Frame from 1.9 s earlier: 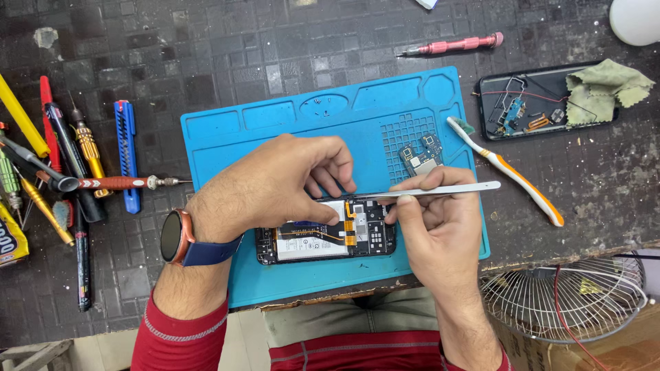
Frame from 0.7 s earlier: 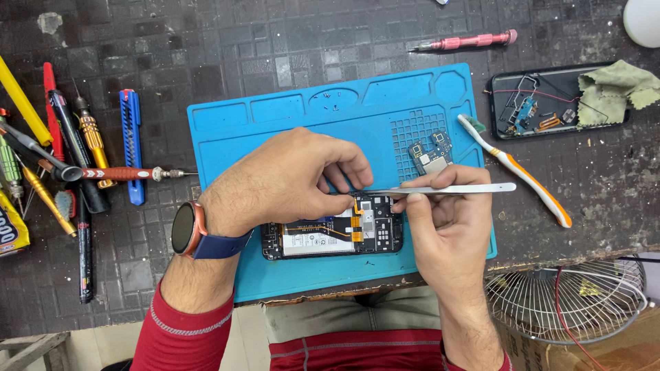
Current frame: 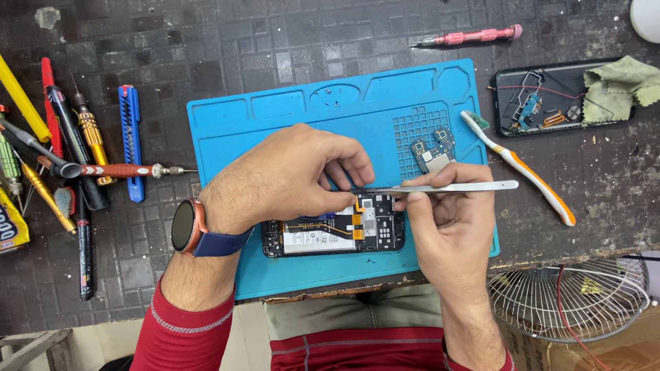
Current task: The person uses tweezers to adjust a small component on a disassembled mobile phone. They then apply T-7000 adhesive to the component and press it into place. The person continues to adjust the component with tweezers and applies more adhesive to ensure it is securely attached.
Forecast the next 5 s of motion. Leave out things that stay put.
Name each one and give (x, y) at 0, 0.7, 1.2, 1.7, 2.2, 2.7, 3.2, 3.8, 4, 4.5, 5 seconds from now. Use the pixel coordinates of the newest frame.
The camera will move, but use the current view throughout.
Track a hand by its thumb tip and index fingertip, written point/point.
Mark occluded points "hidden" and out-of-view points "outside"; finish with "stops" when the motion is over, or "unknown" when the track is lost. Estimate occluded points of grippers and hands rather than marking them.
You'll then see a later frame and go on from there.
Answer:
metal tweezers: (439, 189) (437, 187) (438, 202) (441, 199) (433, 210) (434, 214) (432, 215) (434, 213) (437, 211) (445, 206) (450, 217)
left hand: (347, 200)/(364, 178) (347, 197)/(365, 177) (348, 198)/(364, 178) (346, 198)/(363, 179) (346, 199)/(361, 180) (345, 200)/(359, 182) (345, 198)/(361, 180) (346, 198)/(361, 179) (345, 197)/(360, 178) (347, 198)/(361, 178) (363, 211)/(364, 199)
right hand: (413, 192)/(440, 177) (412, 192)/(438, 178) (410, 200)/(437, 189) (411, 202)/(434, 187) (411, 207)/(424, 197) (405, 209)/(419, 201) (404, 208)/(418, 201) (409, 205)/(422, 201) (412, 204)/(422, 200) (421, 201)/(429, 195) (419, 211)/(429, 204)

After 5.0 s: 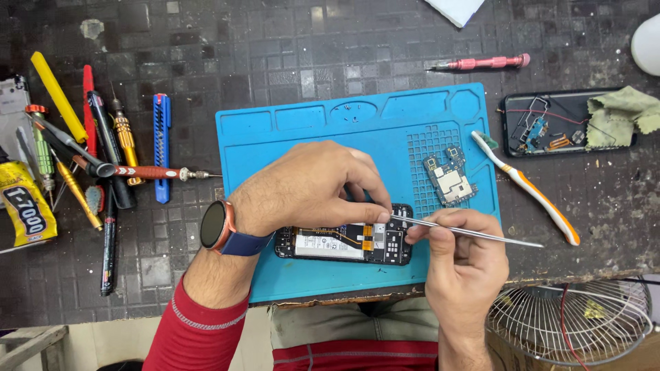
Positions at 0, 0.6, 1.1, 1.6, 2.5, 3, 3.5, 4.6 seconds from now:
metal tweezers: (465, 232) (456, 244) (460, 233) (456, 237) (475, 239) (458, 232) stops
left hand: (382, 222)/(382, 211) (376, 228)/(376, 216) (374, 222)/(374, 214) (374, 224)/(375, 213) (367, 204)/(359, 204) (374, 178)/(351, 180) (367, 189)/(361, 169) (365, 209)/(369, 176)
right hand: (435, 225)/(445, 219) (431, 239)/(440, 230) (445, 231)/(451, 221) (434, 235)/(445, 225) (459, 236)/(468, 226) (424, 228)/(435, 219) stops

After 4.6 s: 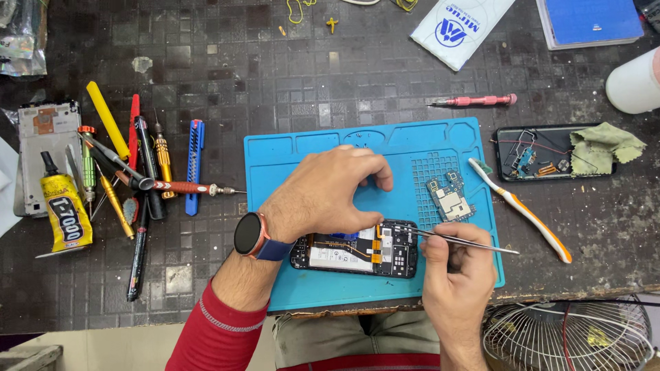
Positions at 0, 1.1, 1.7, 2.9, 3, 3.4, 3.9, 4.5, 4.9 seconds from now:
metal tweezers: (464, 242) (463, 244) (462, 244) (444, 258) stops
right hand: (432, 237)/(445, 229) (430, 236)/(443, 229) (431, 235)/(444, 230) (419, 244)/(424, 238) stops

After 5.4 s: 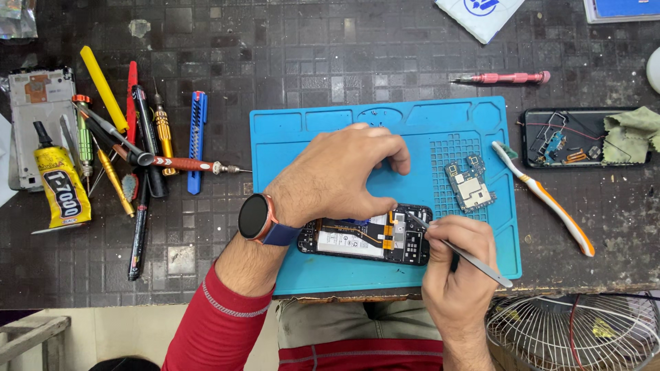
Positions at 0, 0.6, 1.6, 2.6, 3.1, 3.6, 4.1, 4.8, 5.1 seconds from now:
metal tweezers: (460, 251) (458, 246) (536, 281) (446, 247) outside outside outside stops
yellow T-7000 glue tube: (61, 184) (61, 184) (61, 184) (62, 201) (58, 206) (42, 154) (6, 30) (436, 200) (482, 230)
black glue cap: (40, 132) (40, 132) hidden hidden hidden hidden hidden (378, 143) hidden
left hand: (388, 203)/(396, 171) (388, 203)/(396, 171) (26, 64)/outside (86, 122)/(34, 109) (64, 123)/(35, 107) outside outside (402, 146)/(407, 145) (439, 192)/(448, 192)
right hand: (435, 231)/(439, 229) (432, 230)/(439, 225) (506, 252)/(486, 230) (400, 252)/(427, 215) (603, 259)/(617, 244) (655, 274)/outside (649, 260)/outside (432, 240)/(428, 227) (487, 252)/(473, 212)

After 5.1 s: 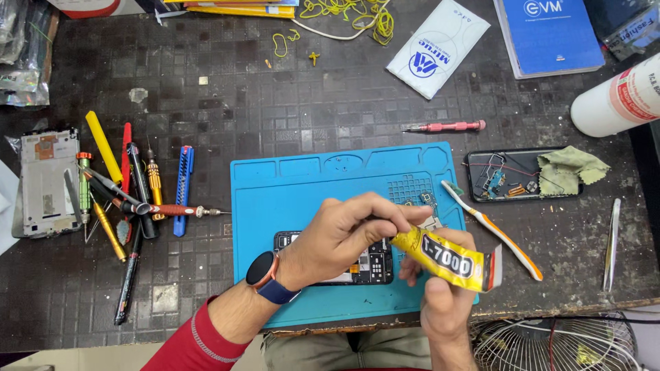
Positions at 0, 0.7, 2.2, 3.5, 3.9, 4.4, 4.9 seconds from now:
yellow T-7000 glue tube: (443, 258) (457, 259) (464, 267) (451, 268) (442, 275) (438, 275) (425, 271)
left hand: (394, 226)/(403, 226) (409, 238)/(392, 240) (268, 149)/(263, 153) (382, 229)/(386, 220) (375, 245)/(379, 236) (364, 243)/(365, 234) (365, 238)/(355, 228)
right hand: (447, 277)/(435, 242) (488, 263)/(459, 241) (485, 266)/(464, 246) (461, 279)/(464, 247) (457, 294)/(459, 259) (451, 291)/(453, 260) (443, 284)/(442, 259)

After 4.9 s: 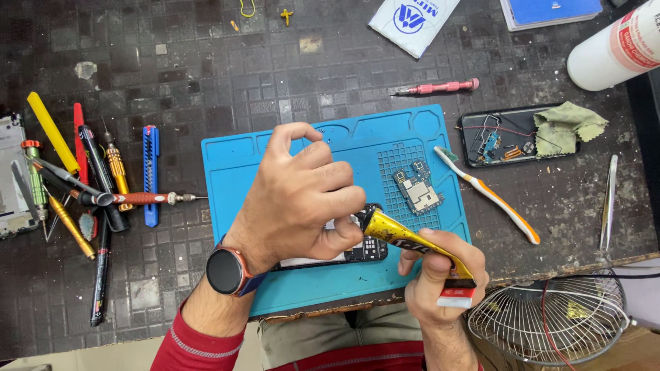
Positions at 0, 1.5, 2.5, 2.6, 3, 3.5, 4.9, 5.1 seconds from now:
yellow T-7000 glue tube: (418, 244) (447, 247) (450, 241) (450, 240) (449, 236) (461, 242) (444, 238) (444, 237)
left hand: (352, 215)/(341, 205) (377, 221)/(369, 210) (361, 210)/(354, 209) (360, 209)/(354, 207) (369, 209)/(351, 203) (242, 126)/(236, 126) (292, 133)/(300, 129) (289, 129)/(297, 125)
right hand: (437, 259)/(435, 232) (470, 262)/(470, 231) (473, 251)/(458, 228) (472, 247)/(457, 227) (472, 244)/(459, 226) (490, 237)/(471, 227) (463, 233)/(451, 221) (463, 233)/(451, 221)

